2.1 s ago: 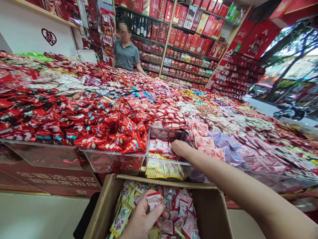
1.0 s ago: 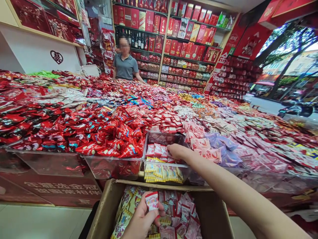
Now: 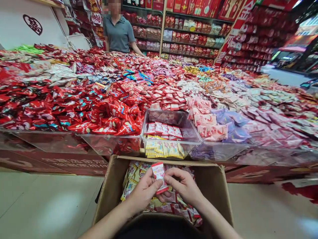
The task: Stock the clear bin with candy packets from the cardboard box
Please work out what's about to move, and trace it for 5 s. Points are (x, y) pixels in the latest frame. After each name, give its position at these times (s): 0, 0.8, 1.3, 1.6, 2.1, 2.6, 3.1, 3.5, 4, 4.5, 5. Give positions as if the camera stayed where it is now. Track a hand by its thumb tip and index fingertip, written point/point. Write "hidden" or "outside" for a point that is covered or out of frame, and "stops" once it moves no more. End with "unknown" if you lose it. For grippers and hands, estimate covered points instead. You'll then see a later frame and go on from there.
red and white candy packet: (160, 177) (164, 122) (165, 130) (169, 128) (169, 128) (169, 128) (169, 128) (169, 128) (169, 128) hidden hidden
yellow candy packet: hidden hidden hidden hidden hidden (166, 177) (163, 178) (165, 179) (166, 174) (184, 141) (149, 136)
yellow candy packet: hidden hidden hidden hidden hidden (147, 171) (152, 178) (151, 184) (150, 172) (153, 183) (153, 188)
left hand: (165, 181)/(165, 169) (165, 202)/(167, 196) (163, 206)/(161, 202) (159, 207)/(161, 193) (153, 210)/(157, 207) (154, 177)/(155, 177) (156, 182)/(158, 171) (157, 170)/(161, 172) (161, 174)/(158, 169) (160, 178)/(160, 173) (161, 185)/(159, 178)
right hand: (165, 176)/(165, 181) (168, 122)/(165, 122) (169, 133)/(167, 131) (168, 168)/(164, 171) (162, 216)/(161, 208) (170, 185)/(171, 182) (169, 184)/(167, 182) (175, 178)/(168, 177) (170, 170)/(167, 173) (187, 144)/(182, 137) (151, 139)/(151, 139)

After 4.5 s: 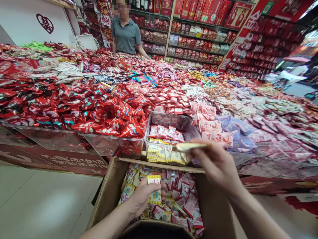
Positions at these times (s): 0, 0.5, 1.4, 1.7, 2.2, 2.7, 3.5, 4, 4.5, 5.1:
yellow candy packet: (190, 147) (152, 139) (155, 140) stops
yellow candy packet: (155, 189) (154, 194) (164, 191) (168, 190) (172, 181) (166, 179) (165, 140) (163, 142) (166, 142) (166, 142)
left hand: (162, 184)/(161, 178) (162, 191)/(161, 183) (168, 188)/(168, 179) (173, 194)/(171, 192) (174, 199)/(172, 194) (164, 187)/(166, 191) (172, 215)/(175, 209) (170, 219)/(175, 212) unknown
right hand: (194, 150)/(189, 143) (154, 142)/(154, 142) (171, 184)/(173, 184) (172, 181)/(173, 185) (180, 173)/(179, 176) (174, 175)/(173, 175) (169, 143)/(167, 140) (168, 145)/(164, 144) (157, 196)/(156, 194) (164, 191)/(159, 183)

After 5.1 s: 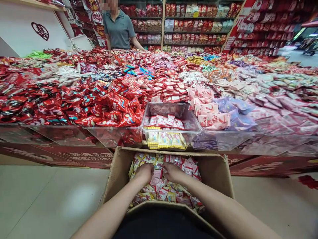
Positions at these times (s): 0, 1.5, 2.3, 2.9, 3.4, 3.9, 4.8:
red and white candy packet: hidden (159, 163) (169, 120) (178, 121) stops
left hand: (155, 171)/(153, 171) (157, 160)/(154, 155) (156, 165)/(158, 167) (163, 178)/(163, 177) (160, 196)/(167, 186) (159, 171)/(165, 167) (166, 179)/(165, 168)
right hand: (166, 175)/(162, 168) (166, 175)/(161, 164) (173, 119)/(172, 122) (169, 122)/(170, 122) (172, 185)/(167, 182) (171, 169)/(171, 170) (168, 173)/(167, 167)

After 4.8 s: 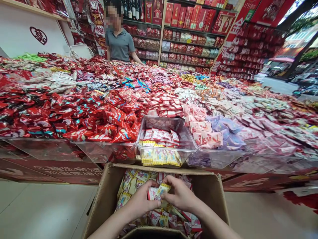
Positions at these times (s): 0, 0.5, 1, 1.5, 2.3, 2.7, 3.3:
yellow candy packet: (162, 191) (174, 165) (168, 131) (167, 144) (160, 145) (163, 144) (163, 144)
red and white candy packet: (153, 194) (160, 196) (157, 195) (158, 198) (159, 201) (163, 191) (166, 190)
left hand: (161, 202)/(159, 188) (162, 196)/(161, 193) (158, 197)/(159, 193) (161, 200)/(162, 196) (162, 205)/(163, 200) (160, 200)/(163, 185) (167, 194)/(165, 188)
right hand: (163, 195)/(163, 187) (175, 170)/(177, 153) (169, 139)/(171, 128) (175, 143)/(168, 144) (166, 148)/(158, 144) (162, 137)/(158, 136) (173, 186)/(175, 192)

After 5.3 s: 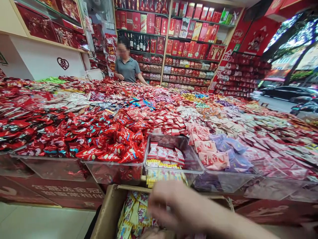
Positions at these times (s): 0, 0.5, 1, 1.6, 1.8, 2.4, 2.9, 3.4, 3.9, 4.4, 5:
red and white candy packet: hidden hidden hidden (179, 208) (175, 191) (176, 203) (176, 202) (185, 175) (173, 148) (172, 155) hidden
red and white candy packet: hidden hidden hidden hidden (185, 204) (194, 204) (194, 203) (209, 182) hidden hidden hidden
yellow candy packet: hidden hidden hidden (174, 228) (171, 212) (172, 227) (171, 225) (170, 221) (169, 226) (171, 229) (172, 229)

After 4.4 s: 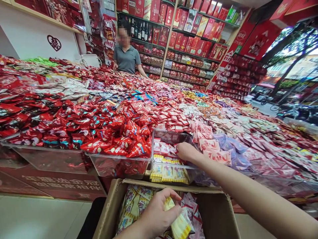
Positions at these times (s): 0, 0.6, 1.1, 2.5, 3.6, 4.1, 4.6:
yellow candy packet: (177, 220) (178, 220) (178, 221) (179, 221) (178, 212) stops
red and white candy packet: hidden hidden hidden (193, 183) (204, 191) (166, 138) (164, 144)
left hand: (180, 207)/(179, 202) (180, 209)/(181, 204) (180, 209)/(182, 205) (184, 203)/(183, 190) (178, 197)/(176, 186) (177, 198)/(177, 193) (177, 199)/(178, 194)
right hand: (180, 152)/(177, 152) (176, 158)/(175, 158) (181, 148)/(179, 148) (193, 182)/(182, 175) (212, 199)/(212, 198) (169, 141)/(167, 140) (166, 150)/(167, 148)

